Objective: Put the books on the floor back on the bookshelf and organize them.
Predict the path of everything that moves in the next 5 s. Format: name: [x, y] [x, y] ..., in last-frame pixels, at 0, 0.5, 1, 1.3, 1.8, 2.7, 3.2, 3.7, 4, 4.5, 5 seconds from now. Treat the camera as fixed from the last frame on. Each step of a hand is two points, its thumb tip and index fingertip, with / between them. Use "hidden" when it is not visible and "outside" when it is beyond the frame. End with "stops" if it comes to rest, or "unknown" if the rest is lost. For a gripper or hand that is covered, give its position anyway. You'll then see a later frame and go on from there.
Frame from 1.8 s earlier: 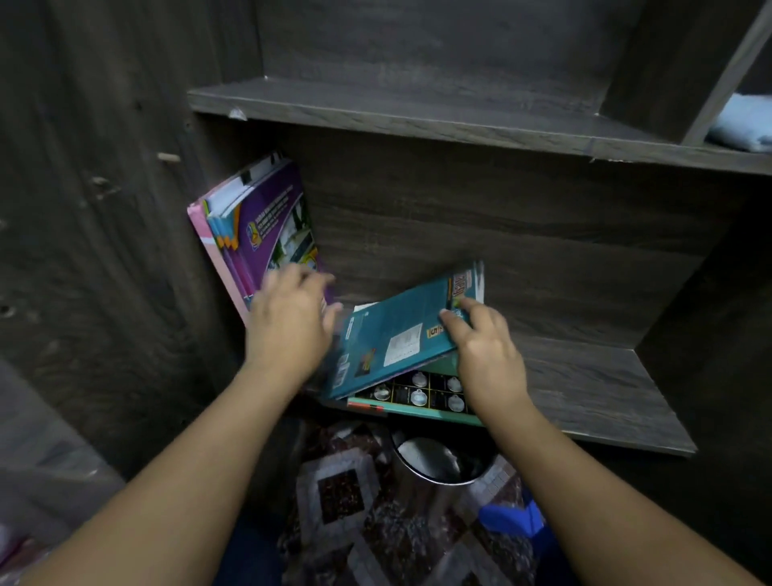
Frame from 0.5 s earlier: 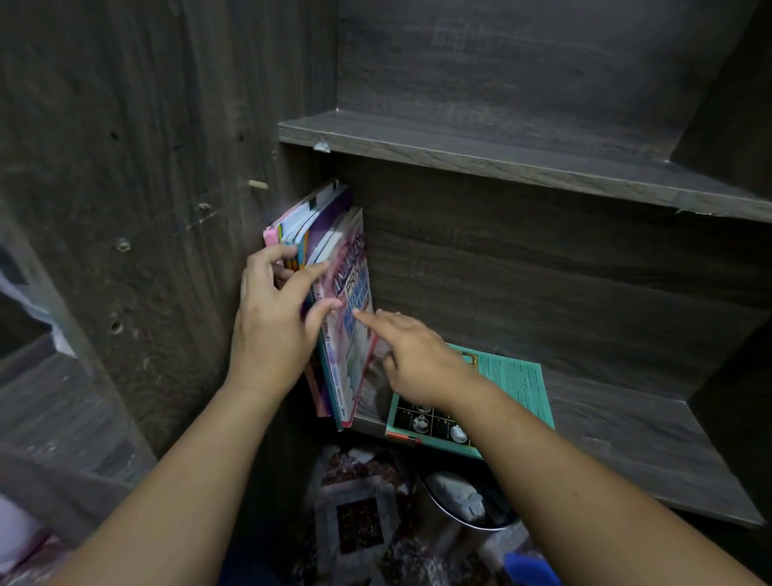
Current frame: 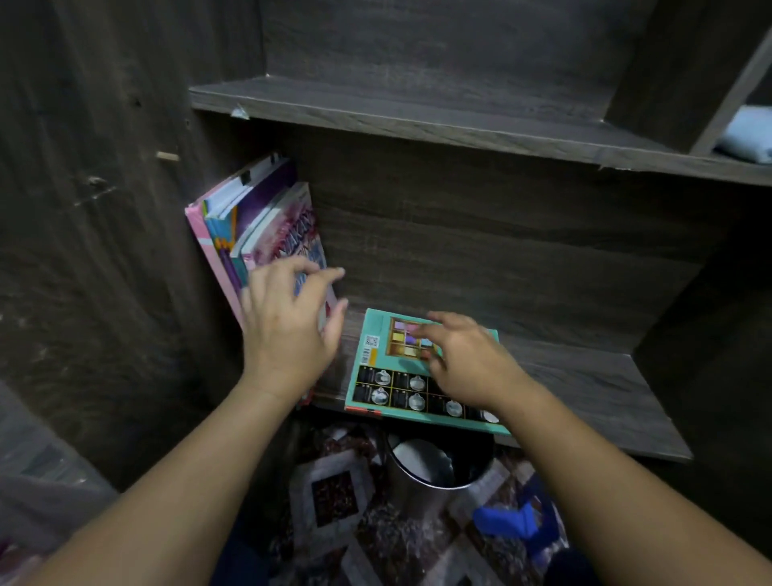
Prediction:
green OMG workbook: [416, 369] [436, 366] [439, 352] [404, 338] [345, 318] [308, 288] [294, 291] stops
left hand: [337, 299]/[330, 268] [406, 425]/[409, 376] [405, 386]/[390, 346] [293, 268]/[285, 249] [233, 272]/[220, 240] [213, 277]/[226, 239] [370, 321]/[370, 298] [687, 498]/[668, 474] outside outside outside
right hand: [430, 353]/[412, 322] [492, 450]/[477, 384] [487, 370]/[478, 347] [456, 347]/[452, 323] [369, 306]/[355, 288] [315, 358]/[298, 286] [455, 353]/[450, 322] outside outside outside outside

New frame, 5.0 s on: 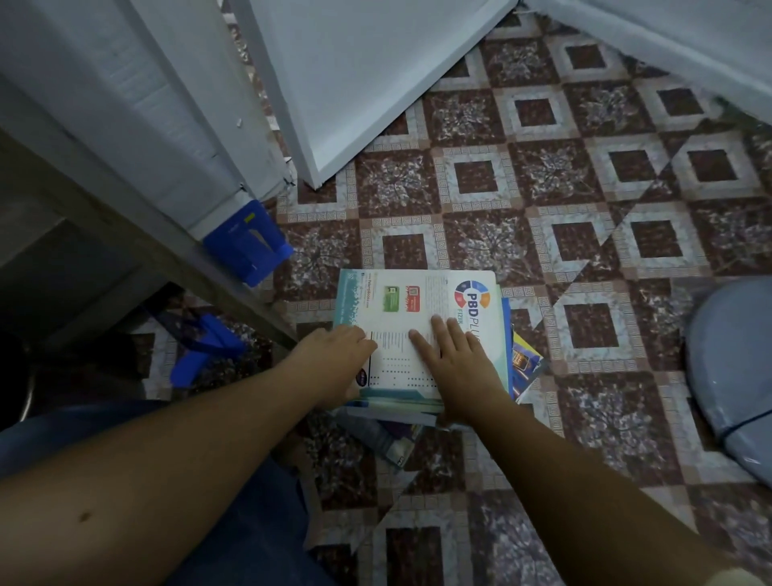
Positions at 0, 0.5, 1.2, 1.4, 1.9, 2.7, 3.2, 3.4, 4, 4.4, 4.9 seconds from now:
white PBD Plus and green 7.0 workbooks: [416, 332] [419, 336] [418, 331] [393, 337] [302, 359] outside outside outside outside outside outside
left hand: [368, 384]/[377, 338] [359, 418]/[371, 354] [359, 382]/[363, 357] [353, 349]/[363, 332] [141, 386]/[106, 395] unknown
right hand: [434, 406]/[418, 323] [437, 404]/[408, 338] [429, 385]/[408, 363] [424, 354]/[404, 337] [292, 379]/[282, 322] unknown

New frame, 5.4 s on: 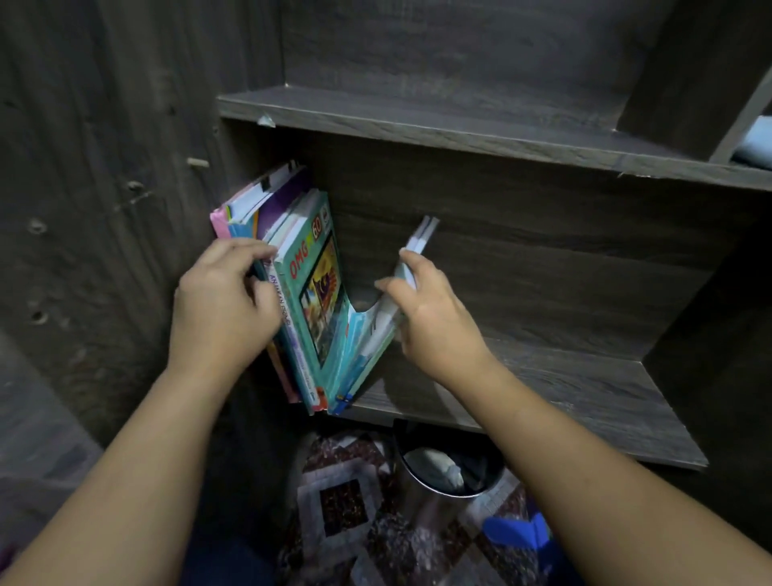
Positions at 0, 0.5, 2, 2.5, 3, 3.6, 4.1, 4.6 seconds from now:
white PBD Plus and green 7.0 workbooks: [380, 324] [314, 294] [320, 282] [323, 284] [319, 289] [350, 302] [331, 306] [322, 274]
left hand: [252, 279]/[269, 245] [257, 278]/[261, 249] [299, 301]/[287, 253] [307, 298]/[291, 291] [304, 291]/[285, 265] [302, 279]/[282, 243] [254, 273]/[266, 243] [319, 276]/[290, 258]
right hand: [413, 329]/[383, 284] [299, 343]/[323, 264] [330, 322]/[340, 230] [352, 297]/[304, 226] [322, 298]/[312, 244] [388, 263]/[390, 249] [312, 411]/[336, 309] [322, 393]/[330, 309]

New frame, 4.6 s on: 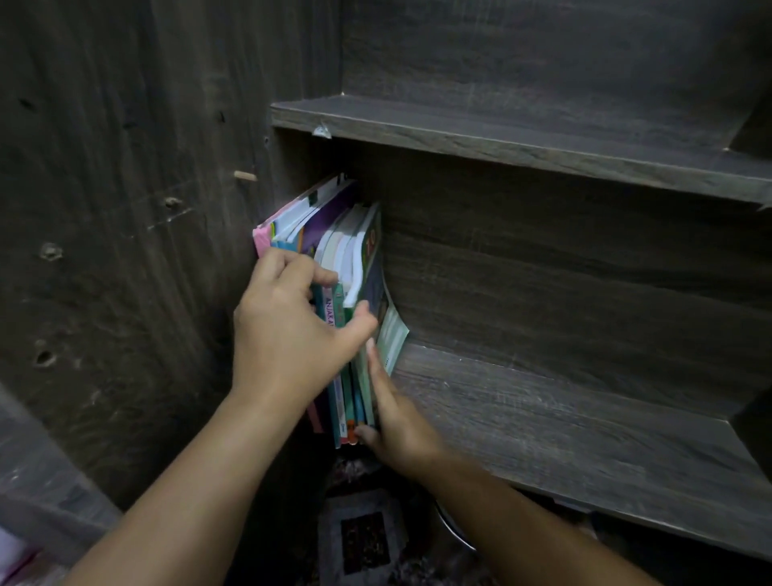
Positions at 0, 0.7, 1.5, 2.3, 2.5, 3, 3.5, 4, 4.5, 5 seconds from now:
white PBD Plus and green 7.0 workbooks: [368, 302] [354, 310] [347, 312] [351, 314] [357, 317] [350, 309] [348, 316] [382, 331] stops
left hand: [365, 305]/[334, 283] [300, 317]/[268, 262] [282, 310]/[264, 250] [321, 327]/[273, 275] [309, 311]/[267, 251] [290, 335]/[259, 269] [291, 327]/[270, 270] [425, 382]/[428, 332] outside outside
right hand: [355, 428]/[371, 338] [322, 442]/[374, 328] [364, 278]/[354, 227] [379, 280]/[373, 230] [392, 293]/[388, 234] [312, 350]/[369, 237] [327, 378]/[364, 249] [527, 401]/[514, 330] outside outside

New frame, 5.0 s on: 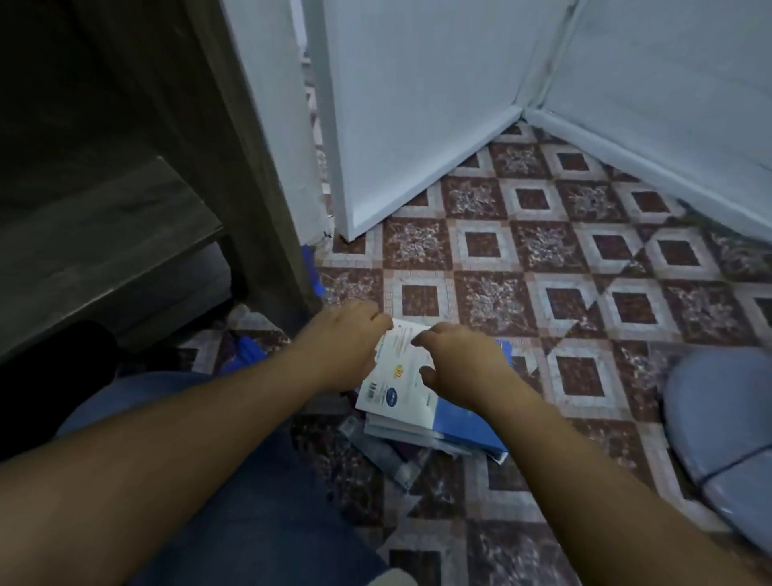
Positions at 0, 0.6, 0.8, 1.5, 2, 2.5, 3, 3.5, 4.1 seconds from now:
blue and white Fokus Kimia book: [432, 389] [432, 389] [432, 389] [444, 365] [369, 358] outside outside outside outside
left hand: [379, 339]/[391, 318] [387, 363]/[397, 334] [386, 366]/[396, 338] [387, 395]/[399, 355] [306, 359]/[314, 339] outside outside outside outside
right hand: [421, 361]/[412, 332] [442, 419]/[436, 361] [444, 410]/[437, 362] [450, 400]/[428, 380] [368, 350]/[362, 342] outside outside outside outside

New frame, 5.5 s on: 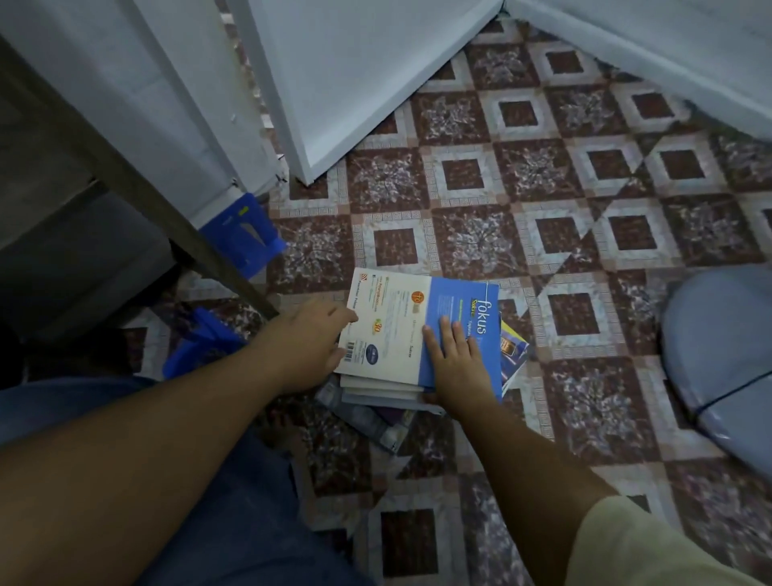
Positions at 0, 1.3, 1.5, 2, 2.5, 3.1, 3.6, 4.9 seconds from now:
blue and white Fokus Fizik book: [422, 329] [188, 326] outside outside outside outside outside hidden
left hand: [351, 343]/[360, 308] [39, 346]/[12, 345] outside outside outside outside [257, 371]/[255, 344] [351, 372]/[351, 339]
right hand: [424, 384]/[431, 322] [168, 319]/[154, 319] outside outside outside outside [366, 389]/[365, 368] [428, 379]/[415, 338]

